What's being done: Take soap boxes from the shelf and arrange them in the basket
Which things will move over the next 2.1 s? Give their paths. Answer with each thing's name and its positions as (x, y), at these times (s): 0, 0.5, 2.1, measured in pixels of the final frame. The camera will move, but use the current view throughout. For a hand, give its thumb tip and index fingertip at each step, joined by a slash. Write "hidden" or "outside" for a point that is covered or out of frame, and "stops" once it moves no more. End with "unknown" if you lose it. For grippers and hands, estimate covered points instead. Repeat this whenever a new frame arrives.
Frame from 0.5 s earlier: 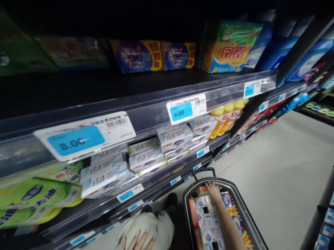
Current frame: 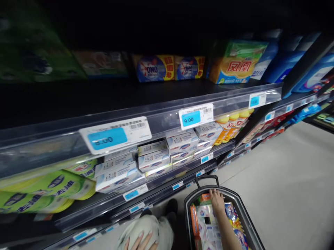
white Safeguard soap box: hidden (152, 162) outside
right hand: (215, 195)/(211, 190) (143, 188)/(141, 175) outside

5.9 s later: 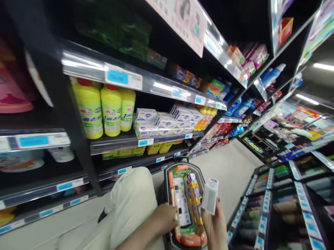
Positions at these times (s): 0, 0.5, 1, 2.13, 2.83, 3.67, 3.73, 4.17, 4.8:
white Safeguard soap box: (210, 195) (194, 215) (182, 220) (178, 221) (180, 222) (177, 223) (177, 223) (177, 219) (179, 223)
right hand: (216, 198)/(207, 192) (197, 214)/(201, 213) (184, 223)/(185, 220) (177, 205)/(176, 199) (184, 218)/(184, 218) (180, 217)/(183, 219) (180, 218)/(183, 220) (176, 206)/(177, 199) (181, 218)/(183, 216)

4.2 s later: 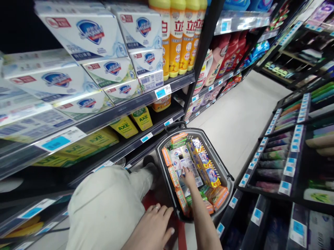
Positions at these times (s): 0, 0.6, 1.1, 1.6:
right hand: (183, 176)/(183, 169) (192, 183)/(194, 180) (192, 194)/(190, 181) (191, 195)/(191, 181)

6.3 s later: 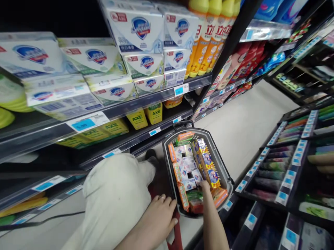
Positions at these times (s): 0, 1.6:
right hand: (200, 179)/(201, 181) (195, 180)/(196, 174)

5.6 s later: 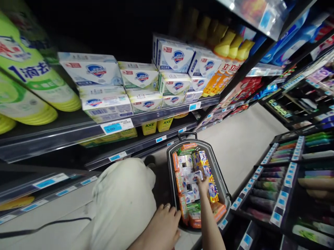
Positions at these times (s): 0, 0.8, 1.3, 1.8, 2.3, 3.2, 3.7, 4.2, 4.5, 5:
right hand: (198, 177)/(202, 176) (196, 181)/(196, 181) (193, 177)/(192, 175) (198, 182)/(198, 180) (194, 192)/(200, 195) (195, 188)/(198, 191) (192, 201)/(196, 193) (209, 223)/(203, 212) (209, 225)/(199, 215) (197, 223)/(198, 218)

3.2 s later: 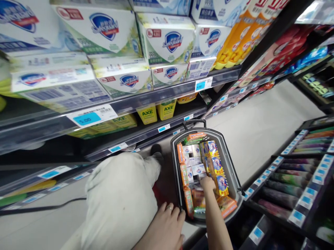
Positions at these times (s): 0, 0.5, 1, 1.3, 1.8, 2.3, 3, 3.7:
left hand: (185, 235)/(184, 214) (184, 235)/(184, 215) (183, 234)/(184, 217) (182, 235)/(183, 218) (181, 234)/(183, 220) (181, 236)/(182, 222) (182, 238)/(182, 221) (185, 234)/(185, 211)
right hand: (203, 180)/(206, 182) (199, 192)/(204, 184) (217, 219)/(211, 207) (217, 221)/(206, 208) (204, 216)/(205, 212) (202, 210)/(202, 211) (204, 192)/(203, 188) (199, 171)/(200, 166)

